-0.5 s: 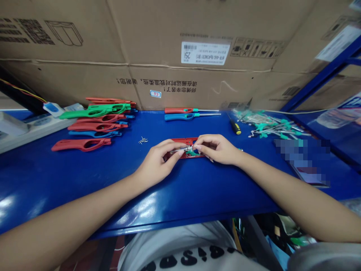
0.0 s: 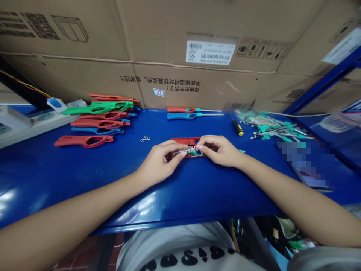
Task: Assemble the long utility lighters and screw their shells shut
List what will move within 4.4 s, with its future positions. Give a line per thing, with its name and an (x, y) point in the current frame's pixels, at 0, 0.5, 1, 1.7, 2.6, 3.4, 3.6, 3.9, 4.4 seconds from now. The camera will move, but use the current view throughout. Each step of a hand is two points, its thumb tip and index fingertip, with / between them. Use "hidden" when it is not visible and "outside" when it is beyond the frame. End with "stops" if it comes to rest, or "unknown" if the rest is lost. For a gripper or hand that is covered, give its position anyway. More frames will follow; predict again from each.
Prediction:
small lighter fuel insert with metal top: (183, 151) (183, 152) (184, 153) (184, 151) (185, 152) (177, 151) (176, 153) stops
left hand: (187, 153)/(191, 149) (188, 154)/(192, 149) (188, 155)/(191, 151) (188, 153)/(190, 149) (188, 155)/(191, 152) (182, 153)/(183, 150) (182, 156)/(184, 153) stops
right hand: (198, 148)/(199, 153) (197, 148)/(198, 152) (197, 150)/(199, 154) (195, 145)/(199, 149) (194, 147)/(198, 151) (198, 140)/(197, 144) (199, 140)/(197, 144) (199, 141)/(196, 145) (197, 150)/(190, 148)

